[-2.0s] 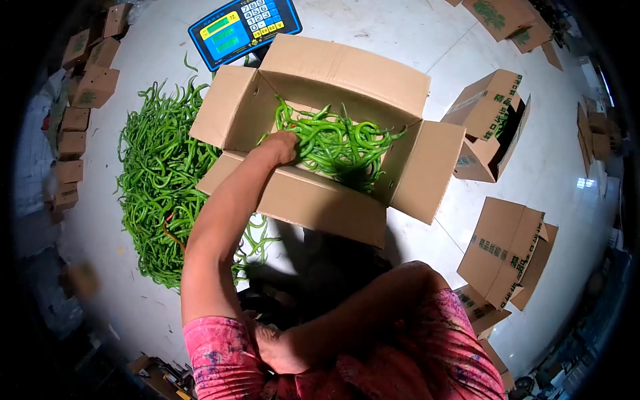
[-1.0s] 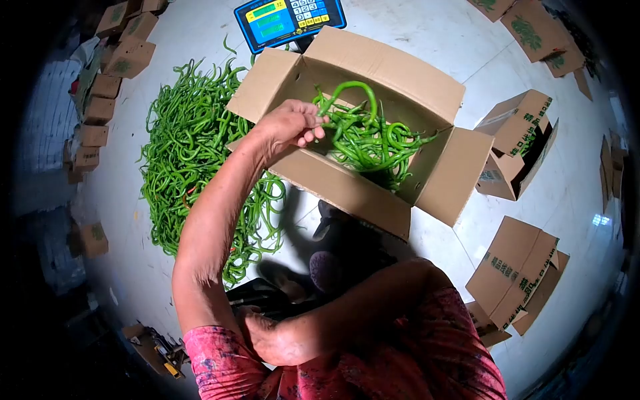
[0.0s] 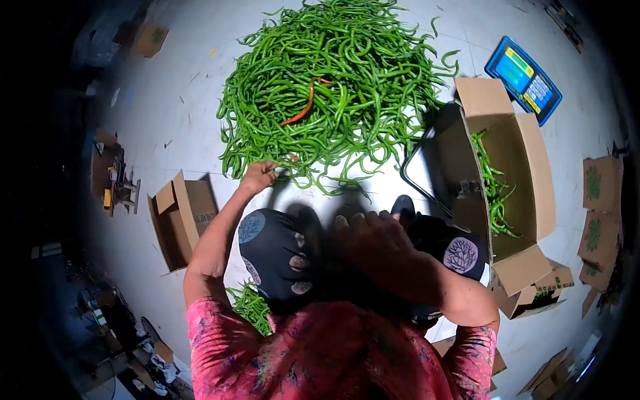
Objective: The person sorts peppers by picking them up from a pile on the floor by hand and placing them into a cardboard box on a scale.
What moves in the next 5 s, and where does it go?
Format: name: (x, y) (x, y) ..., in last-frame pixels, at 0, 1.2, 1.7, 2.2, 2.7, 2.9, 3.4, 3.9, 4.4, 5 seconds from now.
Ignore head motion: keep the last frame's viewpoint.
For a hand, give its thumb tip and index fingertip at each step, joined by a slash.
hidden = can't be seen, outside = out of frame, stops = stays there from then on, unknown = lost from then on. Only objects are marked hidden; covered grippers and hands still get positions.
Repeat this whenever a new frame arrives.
bunch of green peppers: hidden (300, 85) (312, 103) (304, 100) (270, 87) (268, 91) (289, 122) (294, 124) (296, 127) (282, 121)
curved light green pepper: hidden hidden hidden hidden hidden (351, 35) (347, 102) (403, 60) (402, 51) (404, 74)
slender dark green pepper: hidden hidden hidden hidden hidden hidden (327, 142) (343, 140) (343, 147) (339, 129)
left hand: (274, 174)/(274, 169) (308, 90)/(309, 81) (313, 123)/(318, 108) (302, 110)/(297, 103) (277, 89)/(279, 78) (269, 92)/(274, 81) (296, 123)/(303, 108) (298, 124)/(309, 104) (301, 127)/(311, 115) (288, 113)/(305, 108)
right hand: (355, 248)/(347, 226) (361, 216)/(343, 193) (357, 219)/(342, 199) (353, 215)/(342, 191) (367, 204)/(351, 181) (363, 170)/(359, 148) (362, 120)/(369, 108) (416, 85)/(406, 92) (412, 77)/(399, 82) (390, 105)/(387, 98)

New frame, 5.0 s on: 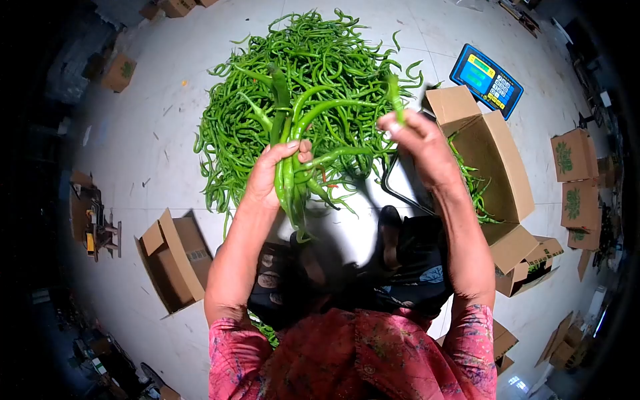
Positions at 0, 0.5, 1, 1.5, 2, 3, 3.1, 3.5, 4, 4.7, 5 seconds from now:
bunch of green peppers: (287, 150) (287, 154) (292, 158) (283, 153) (286, 153) (336, 162) (335, 167) (333, 169) (347, 156) (355, 160) (362, 158)
curved light green pepper: (396, 100) (370, 134) (375, 132) (397, 107) (498, 92) hidden hidden hidden hidden hidden hidden
slender dark green pepper: (340, 153) (335, 146) (340, 141) (389, 114) (458, 81) hidden hidden hidden hidden hidden hidden
long hooked green pepper: hidden hidden hidden hidden hidden (287, 140) (292, 139) (281, 144) (295, 138) (321, 134) (352, 169)
left hand: (293, 142)/(306, 136) (287, 142)/(299, 123) (294, 146)/(303, 125) (288, 145)/(294, 124) (291, 148)/(298, 134) (346, 158)/(354, 142) (348, 155)/(357, 150) (334, 145)/(341, 151) (327, 149)/(332, 144) (332, 157)/(342, 163) (343, 193)/(338, 184)
right hand: (388, 128)/(382, 121) (363, 157)/(365, 158) (366, 145)/(371, 146) (399, 120)/(379, 123) (473, 111)/(478, 93) (334, 170)/(331, 146) (328, 173)/(328, 143) (320, 181)/(317, 145) (341, 159)/(336, 143) (354, 147)/(347, 132) (346, 156)/(347, 137)

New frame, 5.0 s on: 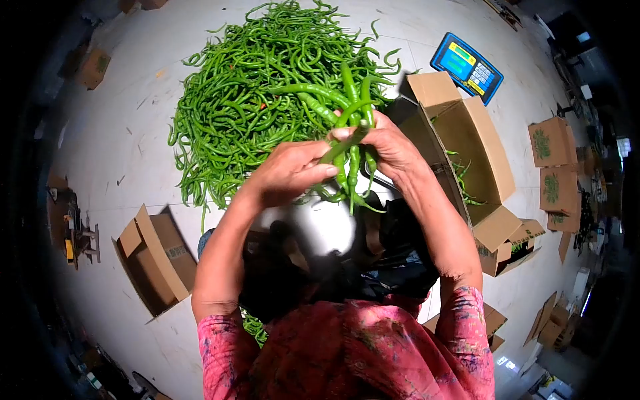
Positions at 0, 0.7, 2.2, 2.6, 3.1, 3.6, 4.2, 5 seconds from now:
bunch of green peppers: (354, 135) (372, 142) (348, 105) (403, 102) (380, 117) (382, 121) (405, 127) (414, 89)
long hooked green pepper: (342, 147) (485, 116) hidden hidden hidden hidden hidden hidden
small bunch of green peppers: hidden hidden (310, 113) (303, 120) (340, 132) (318, 116) (287, 53) hidden
left hand: (335, 172)/(327, 164) (450, 63)/(435, 65) (311, 108)/(325, 104) (298, 102)/(311, 92) (360, 137)/(358, 126) (337, 123)/(335, 115) (308, 56)/(310, 37) (385, 89)/(368, 77)
right hand: (339, 133)/(336, 115) (372, 101)/(369, 92) (345, 120)/(340, 103) (394, 101)/(386, 83) (361, 116)/(361, 104) (369, 112)/(363, 106) (396, 112)/(390, 106) (401, 118)/(406, 100)

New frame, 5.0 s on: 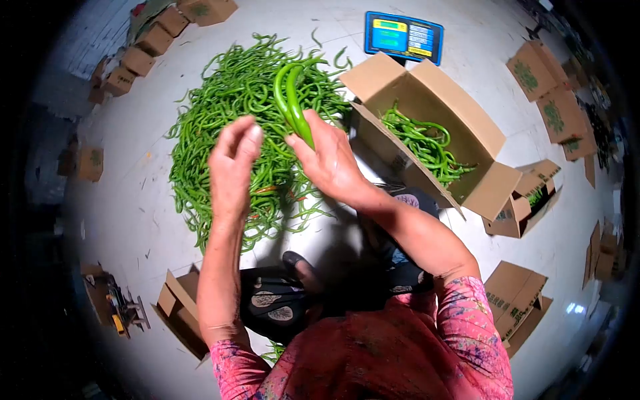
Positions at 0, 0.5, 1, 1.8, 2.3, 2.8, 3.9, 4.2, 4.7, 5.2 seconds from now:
bunch of green peppers: (294, 108) (263, 174) (251, 168) (316, 46) hidden hidden hidden hidden hidden hidden
left hand: (257, 129)/(253, 120) (241, 156)/(248, 145) (235, 154)/(243, 140) (317, 43)/(316, 28) (405, 136)/(415, 121) (238, 221)/(237, 215) (183, 177)/(183, 190) (188, 170)/(192, 185) (185, 166)/(191, 170) (192, 183)/(196, 179)
right hand: (293, 141)/(292, 122) (272, 170)/(276, 146) (289, 181)/(292, 170) (311, 243)/(315, 234) (311, 245)/(312, 238) (314, 244)/(286, 225) (299, 223)/(280, 209) stops

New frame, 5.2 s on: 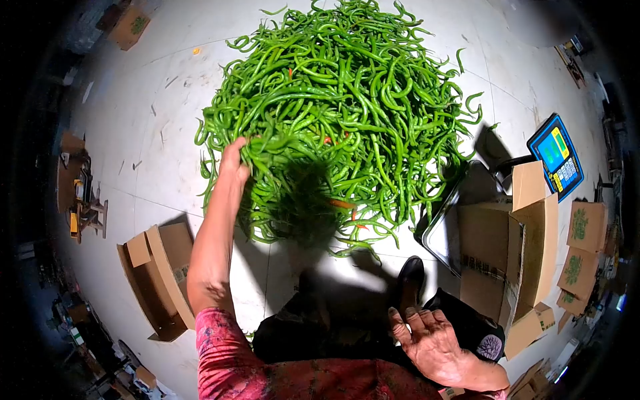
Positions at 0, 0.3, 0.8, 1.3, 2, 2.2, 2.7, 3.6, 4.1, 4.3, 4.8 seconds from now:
bunch of curly green peppers: (262, 152) (263, 155) (319, 190) (427, 252) (440, 328) (427, 315) (368, 258) (383, 279) (407, 309) (418, 315) (408, 308)
curled green pepper: hidden hidden hidden (430, 304) (437, 367) (441, 373) (462, 388) (502, 330) (553, 276) hidden hidden
left hand: (247, 137)/(254, 134) (278, 182)/(266, 163) (320, 204)/(308, 165) (433, 270)/(440, 198) (457, 337)/(472, 278) (448, 319)/(456, 274) (385, 250)/(387, 232) (390, 275)/(417, 241) (418, 309)/(452, 267) (429, 317)/(462, 275) (433, 304)/(454, 259)
right hand: (410, 337)/(399, 311) (414, 348)/(406, 323) (419, 364)/(411, 343) (433, 373)/(432, 358) (462, 373)/(472, 351) (447, 380)/(446, 366) (474, 391)/(463, 382) (512, 339)/(497, 327) (564, 279)/(577, 268) (528, 315)/(544, 289) (441, 342)/(448, 337)

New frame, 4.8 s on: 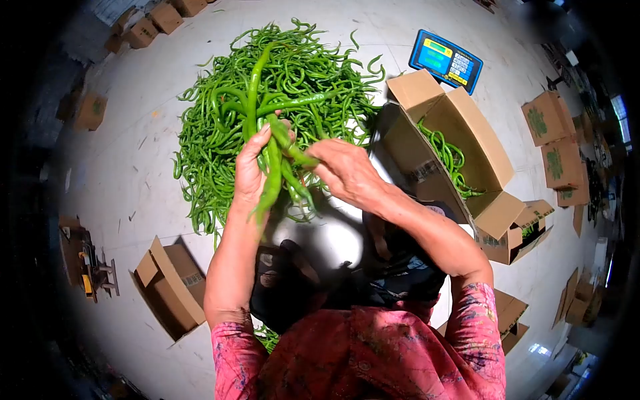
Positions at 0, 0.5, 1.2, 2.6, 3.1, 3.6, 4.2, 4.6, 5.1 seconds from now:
bunch of curly green peppers: (265, 140) (251, 136) (297, 148) (304, 156) (272, 157) (276, 148) (299, 154) (314, 150) (326, 150)
curved green pepper: (294, 152) (317, 157) (498, 129) hidden hidden hidden hidden hidden hidden
pair of long green peppers: hidden hidden hidden (309, 165) (382, 113) (442, 103) hidden hidden hidden
left hand: (265, 124)/(279, 110) (250, 125)/(258, 112) (304, 148)/(310, 130) (308, 145)/(321, 139) (267, 130)/(282, 124) (272, 132)/(285, 121) (302, 139)/(312, 127) (324, 145)/(328, 128) (327, 134)/(326, 134)
right hand: (318, 169)/(313, 158) (341, 177)/(326, 158) (493, 142)/(492, 137) (335, 159)/(320, 141) (380, 102)/(369, 96) (448, 86)/(443, 77) (454, 161)/(456, 146) (321, 167)/(317, 142) (318, 156)/(317, 133)

